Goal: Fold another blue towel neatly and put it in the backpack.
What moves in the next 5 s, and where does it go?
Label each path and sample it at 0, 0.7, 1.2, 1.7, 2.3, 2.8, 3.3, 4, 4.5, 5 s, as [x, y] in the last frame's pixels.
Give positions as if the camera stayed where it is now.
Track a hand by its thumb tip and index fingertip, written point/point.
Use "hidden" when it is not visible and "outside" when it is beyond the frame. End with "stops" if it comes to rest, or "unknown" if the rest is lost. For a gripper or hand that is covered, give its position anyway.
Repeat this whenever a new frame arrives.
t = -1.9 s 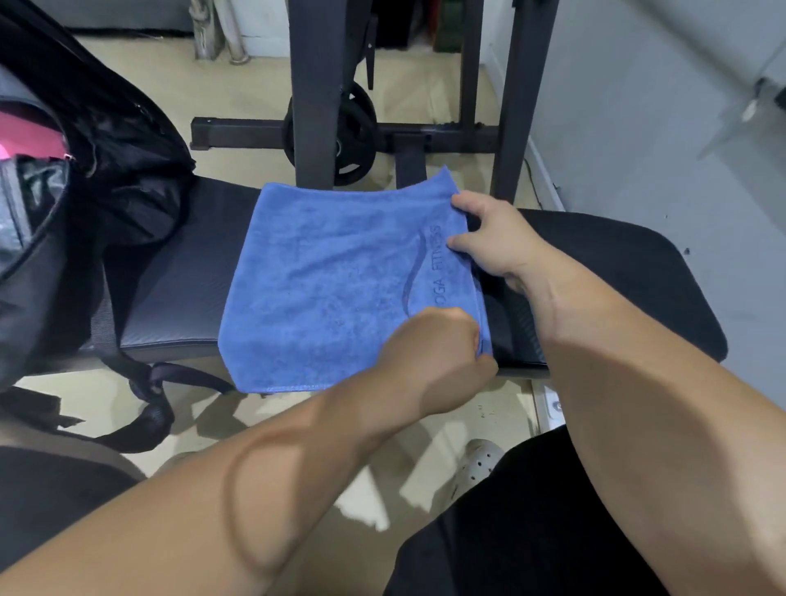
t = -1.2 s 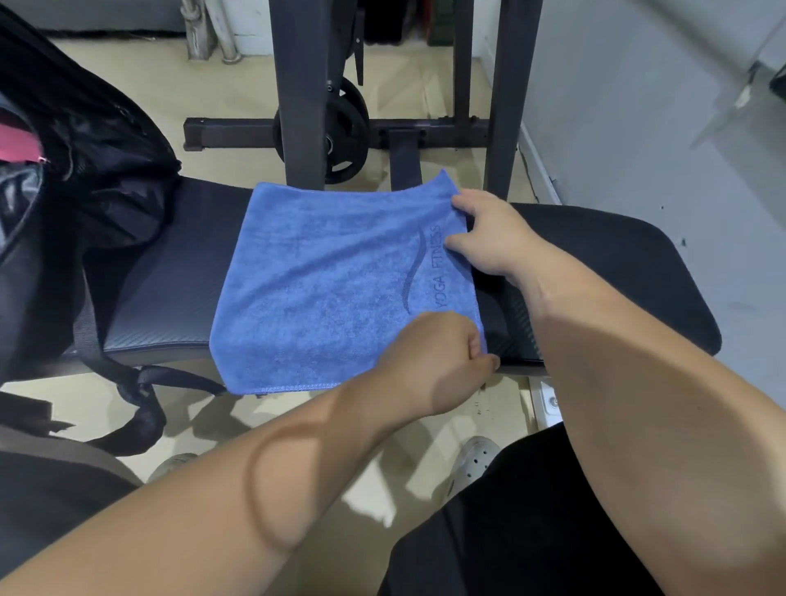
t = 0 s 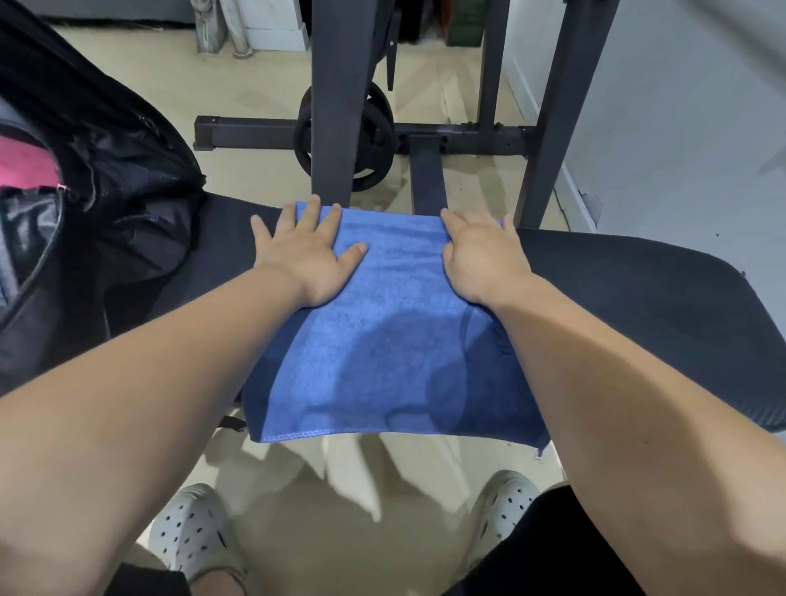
blue towel: [393, 322] [391, 346] [393, 352] [398, 312] [398, 334] [397, 348] [391, 348] [385, 332] [371, 326] [375, 323]
left hand: [362, 243]/[336, 205] [337, 281]/[315, 239] [312, 257]/[297, 265] [302, 180]/[313, 183] [278, 280]/[284, 277] [248, 369]/[262, 369] [306, 335]/[273, 371] [357, 342]/[316, 273] [281, 310]/[249, 301] [275, 299]/[270, 298]
right hand: [452, 239]/[447, 206] [456, 282]/[449, 276] [447, 271]/[458, 260] [479, 193]/[480, 193] [505, 302]/[516, 292] [521, 387]/[508, 386] [436, 359]/[480, 352] [401, 321]/[444, 258] [336, 337]/[394, 267] [340, 335]/[394, 269]

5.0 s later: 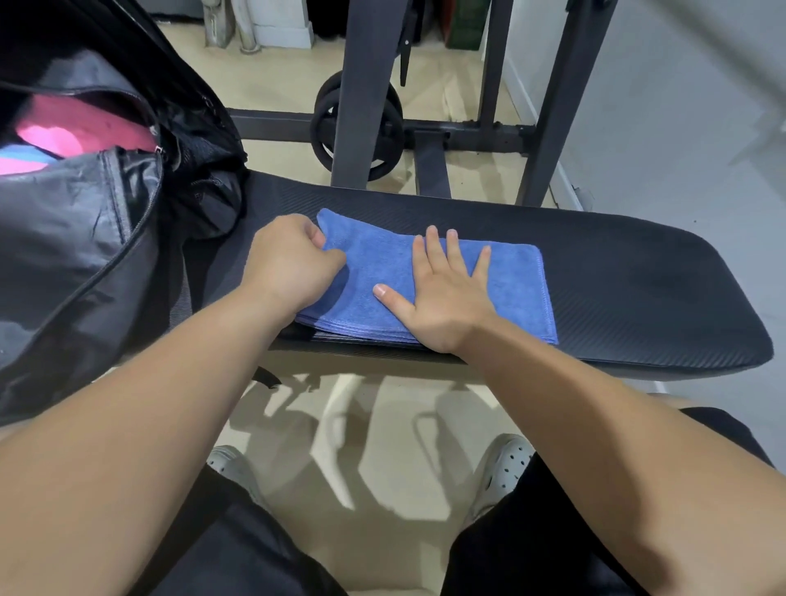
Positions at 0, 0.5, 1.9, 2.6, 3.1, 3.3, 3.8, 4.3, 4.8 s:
blue towel: [408, 278] [498, 279] [450, 301] [444, 308] [452, 309] [446, 270] [438, 273] [430, 272] [439, 264]
left hand: [325, 254]/[320, 253] [470, 201]/[476, 175] [413, 222]/[383, 192] [445, 303]/[400, 233] [433, 305]/[413, 269] [413, 253]/[415, 217] [447, 321]/[410, 255] [428, 288]/[408, 244] [430, 255]/[418, 218]
right hand: [380, 285]/[420, 236] [542, 181]/[511, 229] [504, 293]/[494, 251] [444, 288]/[453, 230] [467, 313]/[486, 270] [466, 258]/[488, 229] [457, 262]/[477, 274] [440, 269]/[447, 225] [455, 261]/[458, 228]

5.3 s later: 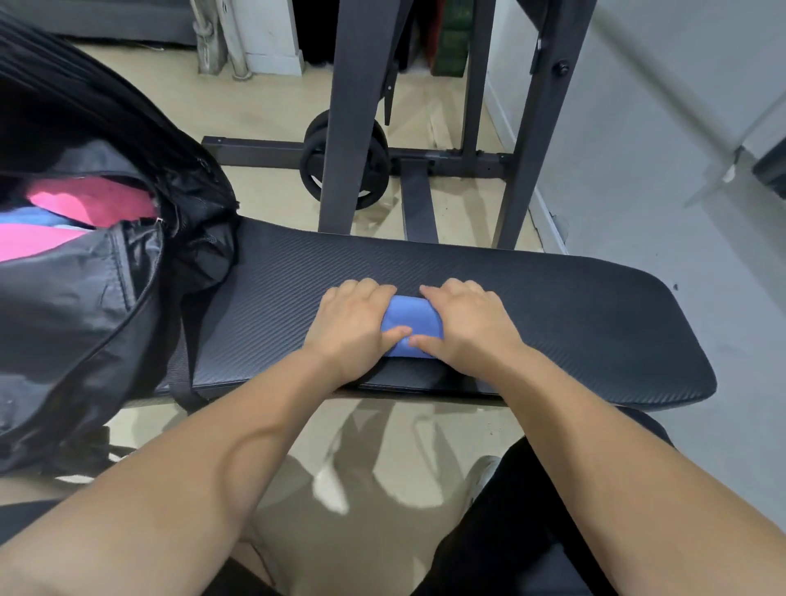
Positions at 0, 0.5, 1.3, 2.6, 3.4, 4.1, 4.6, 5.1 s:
blue towel: [411, 322] [223, 220] [38, 107] [475, 153] [332, 245] [313, 259] [332, 254] [332, 254]
black backpack: [104, 246] [104, 246] [124, 227] [390, 244] [413, 249] [413, 257] [386, 250] [347, 246]
left hand: [406, 326]/[391, 294] [163, 244]/[136, 241] [120, 324]/[89, 323] [382, 364]/[351, 295] [329, 380]/[335, 304] [322, 341]/[326, 322] [478, 351]/[443, 309] [460, 348]/[404, 339]
right hand: [408, 335]/[421, 293] [258, 240]/[256, 215] [98, 103]/[104, 79] [505, 175]/[514, 148] [348, 224]/[353, 207] [316, 269]/[307, 232] [554, 206]/[547, 236] [486, 267]/[473, 258]

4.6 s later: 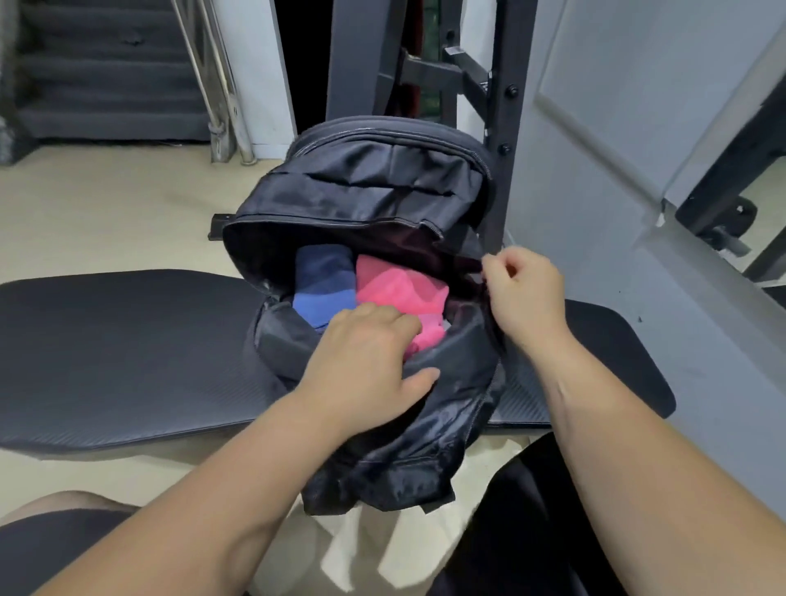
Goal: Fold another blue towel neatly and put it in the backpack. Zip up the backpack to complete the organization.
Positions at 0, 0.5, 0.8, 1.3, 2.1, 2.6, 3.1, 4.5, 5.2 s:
black backpack: [375, 301] [359, 304] [357, 310] [356, 306] [357, 305] [358, 303] [347, 294] [354, 286] [363, 281]
left hand: [437, 372]/[410, 342] [425, 372]/[378, 368] [475, 365]/[454, 353] [462, 348]/[444, 309] [446, 366]/[442, 336] [451, 365]/[457, 330] [475, 312]/[465, 299] [457, 264]/[446, 287] [448, 246]/[439, 274]
right hand: [492, 255]/[491, 279] [449, 307]/[439, 301] [448, 314]/[436, 312] [458, 312]/[447, 323] [454, 324]/[458, 330] [466, 324]/[458, 312] [484, 333]/[472, 297] [452, 293]/[448, 286] [449, 279]/[446, 265]

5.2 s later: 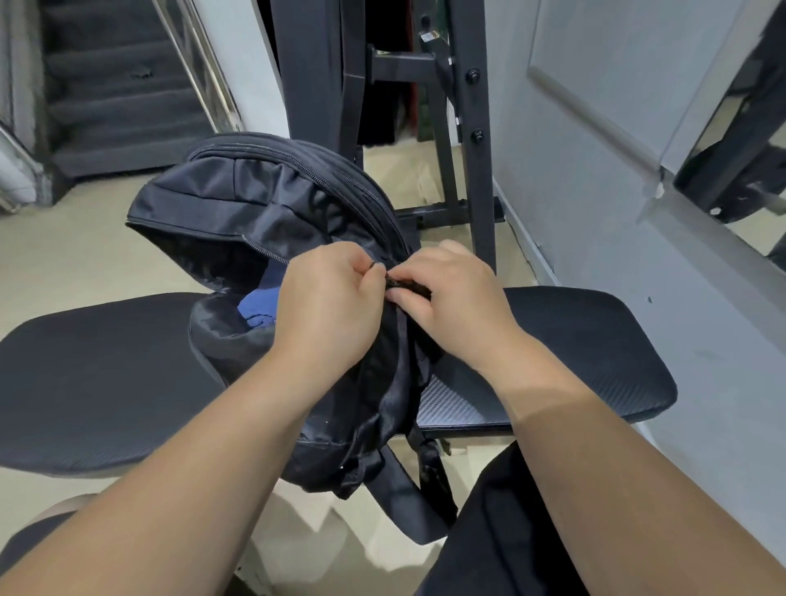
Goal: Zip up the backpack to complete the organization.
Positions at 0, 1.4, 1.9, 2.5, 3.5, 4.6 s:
black backpack: [295, 301] [295, 287] [289, 294] [267, 293] [327, 269] [354, 278]
left hand: [375, 258]/[368, 287] [367, 235]/[363, 265] [364, 253]/[362, 275] [316, 218]/[313, 246] [194, 246]/[200, 275] [222, 312]/[229, 318]
right hand: [390, 288]/[389, 273] [440, 256]/[429, 250] [395, 286]/[392, 279] [369, 262]/[378, 262] [430, 240]/[434, 242] [368, 253]/[385, 255]

